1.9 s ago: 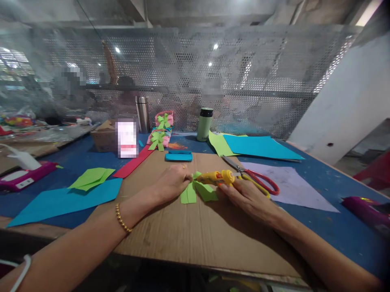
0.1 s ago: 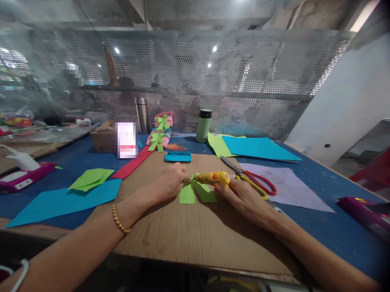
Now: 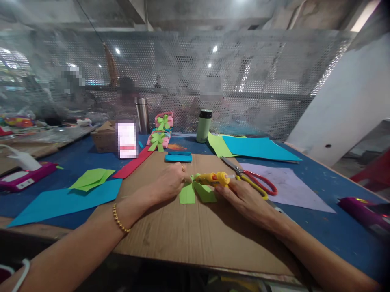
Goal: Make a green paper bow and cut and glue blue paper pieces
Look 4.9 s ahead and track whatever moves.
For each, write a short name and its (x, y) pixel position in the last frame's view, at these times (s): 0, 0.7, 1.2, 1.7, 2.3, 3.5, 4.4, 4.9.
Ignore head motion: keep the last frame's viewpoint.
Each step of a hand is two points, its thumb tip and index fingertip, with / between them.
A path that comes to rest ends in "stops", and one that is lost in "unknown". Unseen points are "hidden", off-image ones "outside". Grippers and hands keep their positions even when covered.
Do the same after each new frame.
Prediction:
right hand: (216, 184)/(224, 197) (216, 185)/(226, 199) (217, 184)/(225, 197) (215, 184)/(219, 196) (216, 185)/(219, 196) (214, 183)/(213, 190) stops

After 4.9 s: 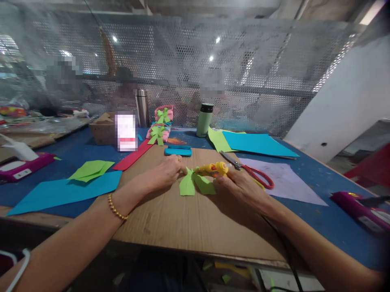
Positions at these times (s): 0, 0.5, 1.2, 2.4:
yellow hot glue gun: (214, 169) (215, 170) (236, 155) (236, 158)
green paper bow: (193, 180) (194, 181) (203, 180) (197, 188)
left hand: (186, 173)/(182, 182) (187, 172)/(189, 174) (191, 189)/(193, 184) (178, 197)/(178, 199)
right hand: (216, 175)/(213, 181) (218, 176)/(213, 179) (237, 160)/(232, 173) (238, 163)/(233, 175)

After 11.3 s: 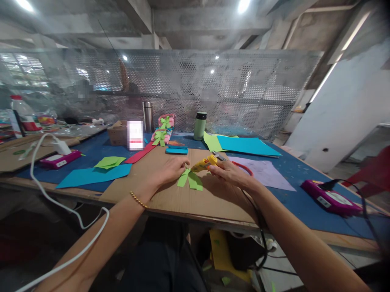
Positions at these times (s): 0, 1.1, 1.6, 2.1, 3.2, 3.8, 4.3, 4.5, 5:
yellow hot glue gun: (206, 162) (217, 153) stops
green paper bow: (190, 178) (197, 181) (185, 170) (185, 171) (188, 175) stops
left hand: (184, 168)/(191, 168) (197, 190)/(196, 188) (202, 185)/(201, 186) (204, 192)/(200, 193) (188, 166)/(192, 168) (189, 168)/(194, 170) (189, 168)/(192, 170) (190, 168)/(192, 170) (192, 170)/(192, 173)
right hand: (207, 166)/(212, 175) (220, 155)/(220, 167) stops

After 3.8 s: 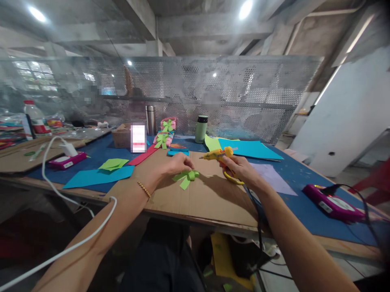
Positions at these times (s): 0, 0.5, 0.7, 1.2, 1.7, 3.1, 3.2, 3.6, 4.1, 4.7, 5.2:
yellow hot glue gun: (219, 155) (219, 155) (219, 155) (219, 155) (219, 155) (218, 156) (218, 156) (218, 156) (216, 157) (207, 144) (208, 146)
green paper bow: (187, 178) (188, 178) (188, 178) (188, 178) (188, 178) (188, 176) (188, 176) (189, 176) (187, 177) (182, 166) (180, 162)
left hand: (190, 171)/(194, 173) (190, 171)/(193, 172) (190, 171)/(193, 172) (193, 173)/(193, 176) (193, 174)/(192, 177) (184, 170)/(193, 176) (184, 172)/(192, 178) (186, 174)/(193, 179) (186, 162)/(182, 168) (183, 161)/(179, 163) unknown

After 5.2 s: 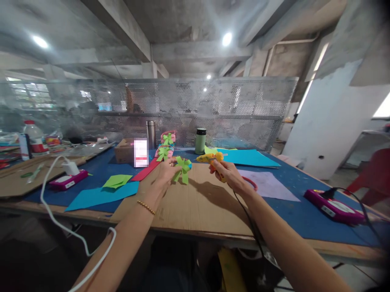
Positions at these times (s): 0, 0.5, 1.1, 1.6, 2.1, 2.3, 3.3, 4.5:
yellow hot glue gun: (212, 158) (203, 164) stops
right hand: (211, 160)/(211, 170) (204, 166)/(205, 176) (203, 166)/(206, 176) stops

